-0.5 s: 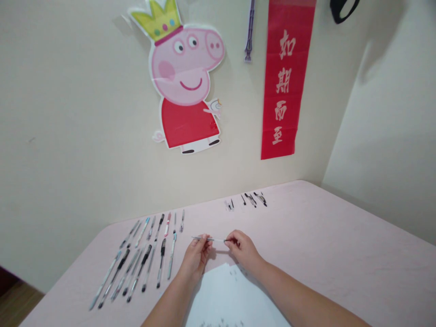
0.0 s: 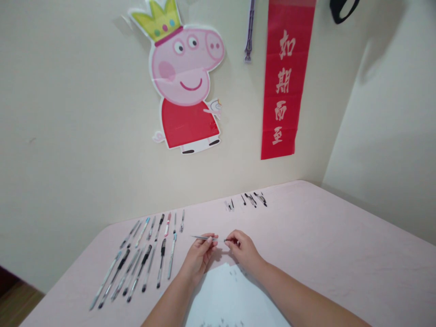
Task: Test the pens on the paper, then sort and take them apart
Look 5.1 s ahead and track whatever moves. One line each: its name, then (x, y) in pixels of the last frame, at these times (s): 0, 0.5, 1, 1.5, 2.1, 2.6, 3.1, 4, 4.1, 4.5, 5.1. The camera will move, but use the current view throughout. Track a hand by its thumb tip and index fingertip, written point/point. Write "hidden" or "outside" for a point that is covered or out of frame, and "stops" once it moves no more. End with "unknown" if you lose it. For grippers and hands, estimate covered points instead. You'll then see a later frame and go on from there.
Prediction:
clear pen barrel: (206, 238) (206, 239) (205, 239) (206, 240) (202, 238) (206, 240) (203, 238) (219, 243) (220, 243) (221, 245) (225, 246)
black ink refill: hidden hidden hidden hidden hidden hidden (213, 234) (220, 234) stops
left hand: (213, 239)/(213, 235) (215, 239)/(213, 235) (215, 238)/(213, 240) (215, 238)/(215, 238) (208, 236)/(209, 236) (214, 237)/(213, 240) (197, 234)/(199, 234) (221, 241)/(226, 246) (223, 242)/(230, 251) (231, 258)/(236, 264) (233, 267)/(235, 275)
right hand: (228, 243)/(227, 244) (228, 243)/(227, 244) (228, 244)/(226, 245) (228, 243)/(226, 245) (233, 245)/(230, 245) (226, 246)/(223, 243) (233, 237)/(231, 239) (226, 245)/(221, 243) (224, 249)/(219, 249) (233, 248)/(228, 250) (232, 249)/(228, 232)

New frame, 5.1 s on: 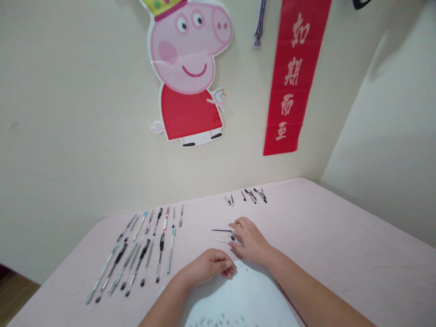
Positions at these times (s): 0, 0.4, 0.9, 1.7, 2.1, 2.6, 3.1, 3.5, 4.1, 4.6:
clear pen barrel: (226, 243) (222, 241) hidden hidden hidden hidden hidden hidden (285, 218) (285, 218)
black ink refill: (222, 231) (217, 230) (210, 231) (247, 216) (275, 208) (276, 205) (277, 206) (278, 207) stops
left hand: (236, 264)/(237, 272) (236, 264)/(238, 273) (235, 263)/(238, 270) (235, 263)/(237, 269) (235, 263)/(237, 269) (236, 264)/(237, 269) (234, 274)/(240, 273) (229, 301)/(238, 275) (206, 286)/(210, 273) (204, 282)/(209, 274)
right hand: (233, 245)/(229, 229) (227, 243)/(216, 232) (221, 239)/(209, 231) (258, 232)/(245, 221) (281, 222)/(272, 212) (283, 219)/(273, 208) (281, 216)/(276, 211) (263, 215)/(260, 213) (209, 249)/(208, 256) (211, 249)/(210, 258)

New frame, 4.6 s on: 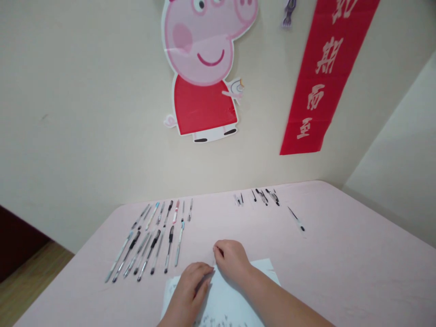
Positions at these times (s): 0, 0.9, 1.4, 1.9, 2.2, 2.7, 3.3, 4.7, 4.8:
light blue pen: (179, 244) (179, 244) (179, 244) (187, 240) (192, 238) (200, 233) (212, 234) (214, 244) (214, 244)
light blue pen cap: (183, 226) (183, 226) (183, 226) (191, 226) (196, 226) (204, 225) (216, 227) (225, 238) (225, 238)
white paper with scribbles: (226, 302) (226, 302) (226, 302) (226, 302) (226, 302) (221, 309) (223, 314) (220, 306) (220, 306)
left hand: (209, 281)/(214, 273) (209, 280)/(214, 274) (203, 259)/(206, 257) (182, 229)/(184, 227) (184, 229)/(185, 228) (204, 230)/(207, 229) (218, 228)/(218, 234) (222, 241)/(226, 241) (222, 241)/(226, 241)
right hand: (217, 248)/(216, 257) (222, 250)/(221, 254) (217, 258)/(218, 255) (216, 267)/(218, 263) (219, 262)/(221, 260) (209, 258)/(213, 255) (213, 279)/(213, 278) (226, 236)/(226, 237) (226, 236)/(226, 236)

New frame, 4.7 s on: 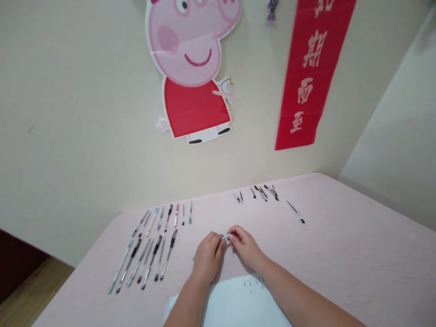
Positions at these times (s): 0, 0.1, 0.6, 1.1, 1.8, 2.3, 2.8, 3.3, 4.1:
silver pen tip: hidden hidden hidden hidden (224, 238) (221, 233) (224, 231) (230, 231) (231, 232)

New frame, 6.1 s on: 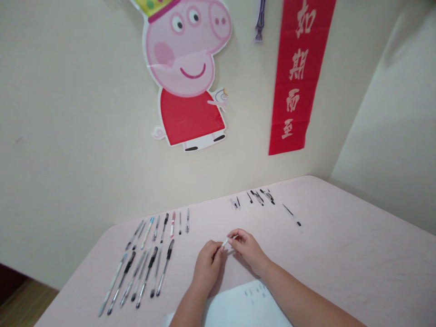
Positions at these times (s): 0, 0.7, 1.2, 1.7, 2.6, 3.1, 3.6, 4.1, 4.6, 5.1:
light blue pen: (220, 250) (219, 248) (210, 245) (212, 243) (216, 245) (219, 245) (215, 243) (223, 256) (226, 260) (229, 254)
silver pen tip: (231, 237) (235, 233) (228, 243) (224, 249) (228, 248) stops
black ink refill: hidden hidden (216, 229) (217, 229) (224, 233) (242, 221) (249, 221) (235, 232) (231, 234) (226, 240)
left hand: (223, 247)/(229, 248) (222, 247)/(228, 248) (213, 243)/(218, 240) (212, 244)/(218, 240) (217, 246)/(220, 238) (218, 248)/(218, 237) (213, 246)/(219, 239) (221, 248)/(223, 243) (218, 255)/(224, 253) (219, 255)/(223, 251)
right hand: (228, 239)/(228, 238) (233, 233)/(233, 232) (230, 246)/(225, 246) (228, 252)/(223, 255) (232, 248)/(221, 230) (247, 230)/(250, 212) (247, 229)/(250, 212) (241, 234)/(234, 234) (239, 238)/(229, 237) (233, 244)/(222, 242)

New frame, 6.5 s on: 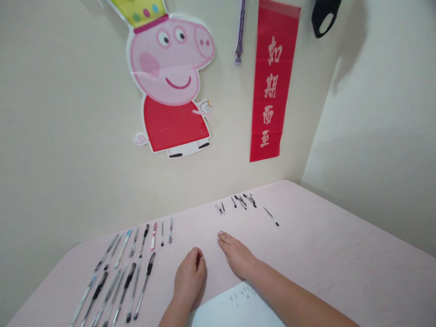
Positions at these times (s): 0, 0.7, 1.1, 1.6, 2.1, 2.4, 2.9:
black ink refill: (221, 232) hidden hidden hidden hidden (262, 217) (262, 217)
right hand: (226, 249)/(215, 241) (259, 226)/(250, 219) (262, 224)/(253, 216) (262, 223)/(254, 216) (258, 223)/(252, 217) (224, 248)/(217, 241) (209, 269)/(197, 260)

